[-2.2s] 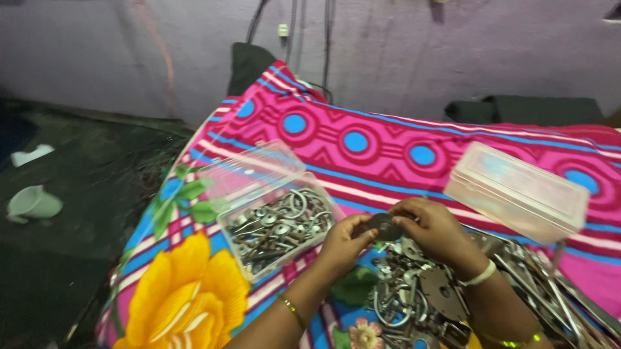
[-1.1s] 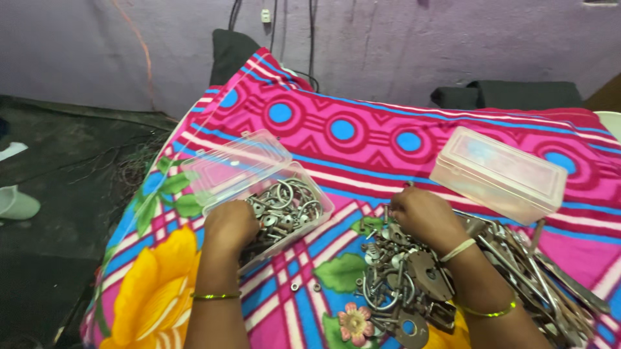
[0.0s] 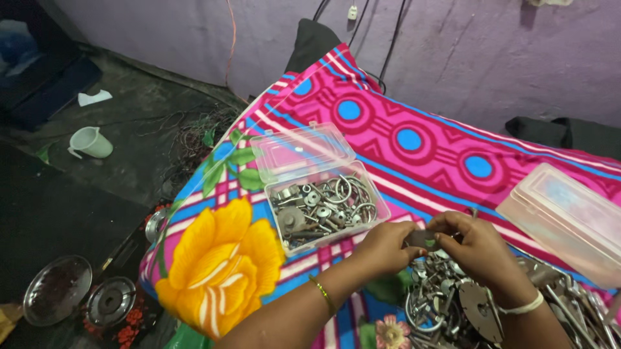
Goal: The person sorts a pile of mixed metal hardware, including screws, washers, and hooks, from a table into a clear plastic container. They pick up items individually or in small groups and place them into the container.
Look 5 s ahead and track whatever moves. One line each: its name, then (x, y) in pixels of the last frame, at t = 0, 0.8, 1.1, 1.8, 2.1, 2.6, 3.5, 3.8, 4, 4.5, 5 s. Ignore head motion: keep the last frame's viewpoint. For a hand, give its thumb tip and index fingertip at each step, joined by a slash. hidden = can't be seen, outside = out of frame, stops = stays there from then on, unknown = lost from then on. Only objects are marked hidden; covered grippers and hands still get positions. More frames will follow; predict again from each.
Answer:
thick round metal washer: (419, 238) (296, 227) (303, 216) (297, 221) (293, 224) (289, 228) stops
left hand: (426, 254)/(418, 238) (292, 205)/(293, 204) (289, 206)/(291, 203) (295, 207)/(302, 206) (290, 218)/(293, 216) (291, 222)/(297, 221) (373, 236)/(382, 232) (419, 285)/(423, 276) (407, 277)/(424, 268) (405, 257)/(416, 250) (367, 204)/(369, 194)
right hand: (437, 238)/(430, 230) (436, 231)/(441, 224) (435, 236)/(443, 229) (436, 237)/(442, 230) (435, 238)/(441, 228) (445, 238)/(449, 225) (438, 241)/(433, 235) (430, 226)/(428, 216) (429, 250)/(426, 239) (437, 252)/(433, 246) (425, 231)/(424, 227)

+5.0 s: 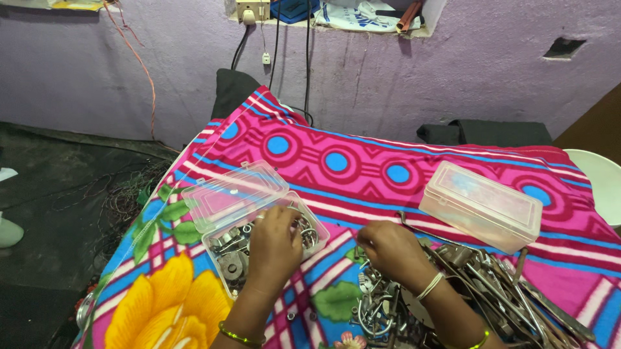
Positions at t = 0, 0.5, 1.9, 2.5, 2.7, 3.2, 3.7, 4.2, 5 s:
left hand: (301, 229)/(300, 218) (339, 276)/(342, 268) (346, 250)/(340, 242) (296, 281)/(303, 273) (269, 300)/(272, 295) (292, 323)/(293, 318) (295, 331)/(297, 326) (295, 316)/(297, 305) (275, 314)/(270, 304)
right hand: (359, 240)/(358, 237) (364, 230)/(362, 225) (365, 232)/(365, 227) (372, 246)/(371, 245) (363, 254)/(361, 250) (312, 321)/(311, 317) (314, 311)/(315, 306) (319, 304)/(319, 296) (374, 239)/(372, 233)

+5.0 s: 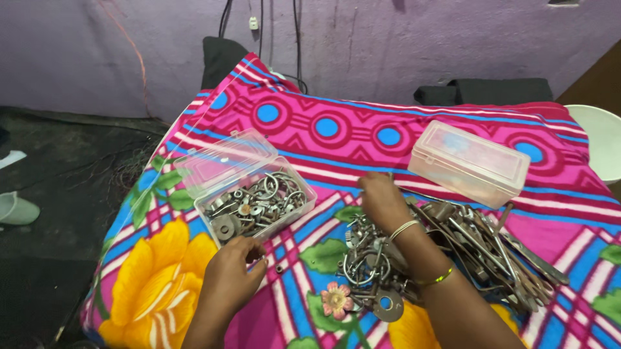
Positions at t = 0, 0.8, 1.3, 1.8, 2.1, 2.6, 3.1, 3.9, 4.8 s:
left hand: (264, 262)/(260, 253) (335, 188)/(338, 182) (336, 190)/(343, 189) (333, 182)/(344, 184) (335, 186)/(337, 172) (333, 184)/(336, 177) stops
right hand: (361, 194)/(360, 189) (354, 194)/(350, 186) (353, 189)/(348, 177) (347, 187)/(346, 175) (359, 186)/(351, 174) (360, 185)/(353, 173) (357, 186)/(356, 183) (351, 184)/(358, 182) (348, 185)/(353, 179)

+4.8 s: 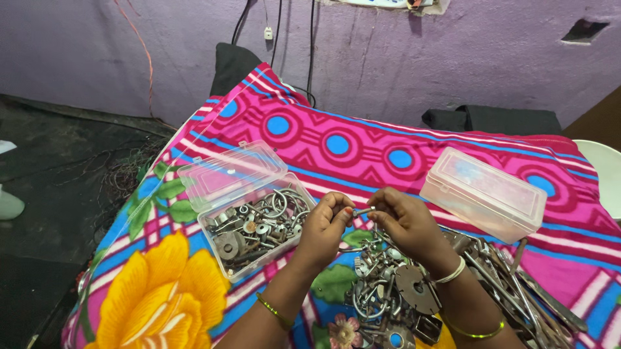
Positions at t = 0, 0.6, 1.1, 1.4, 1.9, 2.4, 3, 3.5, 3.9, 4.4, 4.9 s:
curved metal hook bolt: (359, 212) (360, 210) (362, 213) (361, 213) (361, 211) (364, 213) (377, 220) (365, 215) (360, 213) hidden hidden
left hand: (350, 210)/(352, 207) (352, 209)/(351, 207) (354, 210)/(353, 208) (353, 209)/(353, 207) (353, 208)/(352, 205) (356, 211)/(356, 208) (363, 217)/(365, 212) (356, 213)/(356, 209) (345, 215)/(347, 207) (313, 215)/(299, 211) (350, 235)/(340, 226)
right hand: (368, 214)/(372, 207) (364, 210)/(373, 217) (368, 206)/(376, 210) (368, 207)/(374, 213) (363, 216)/(371, 213) (372, 209)/(379, 218) (376, 204)/(372, 213) (376, 203)/(370, 218) (381, 197)/(377, 219) (378, 215)/(381, 213) (365, 248)/(364, 244)

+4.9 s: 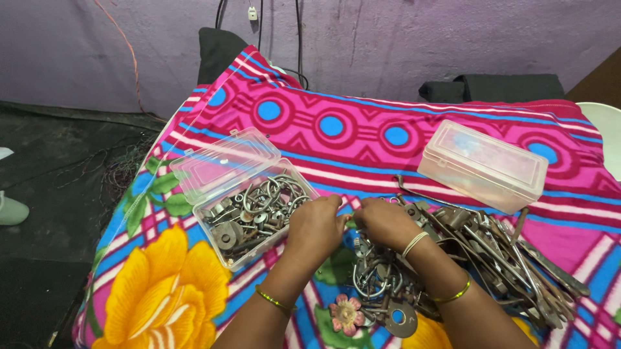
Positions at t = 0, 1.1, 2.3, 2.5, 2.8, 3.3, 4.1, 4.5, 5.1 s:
left hand: (347, 217)/(336, 209) (349, 246)/(338, 235) (353, 243)/(362, 228) (341, 228)/(349, 219) (290, 207)/(291, 194) (298, 191)/(293, 185) (304, 238)/(305, 234) (310, 242)/(310, 245) (292, 299)/(295, 290)
right hand: (364, 229)/(363, 225) (376, 223)/(373, 215) (368, 205)/(369, 201) (362, 206)/(364, 200) (331, 208)/(332, 199) (335, 208)/(323, 194) (355, 232)/(352, 226) (340, 213)/(340, 204) (370, 210)/(372, 200)

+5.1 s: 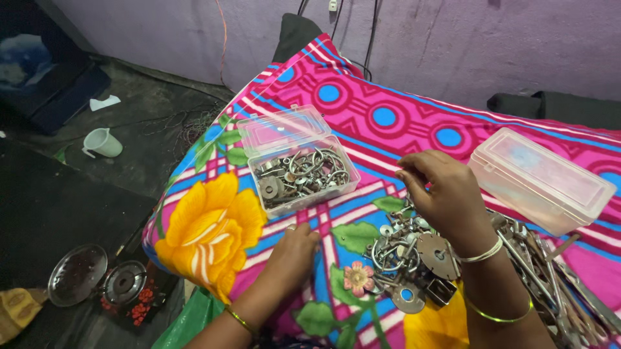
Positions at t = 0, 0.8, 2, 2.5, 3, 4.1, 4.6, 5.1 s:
left hand: (311, 249)/(316, 243) (311, 245)/(312, 240) (375, 240)/(376, 235) (319, 157)/(320, 156) (316, 161)/(314, 153) (333, 219)/(334, 220) (318, 242)/(320, 238) (327, 185)/(323, 171)
right hand: (398, 173)/(402, 166) (396, 179)/(400, 172) (395, 216)/(391, 212) (389, 228)/(391, 221) (365, 182)/(367, 179) (360, 203)/(360, 200) (369, 243)/(370, 243) (365, 226)/(365, 222)

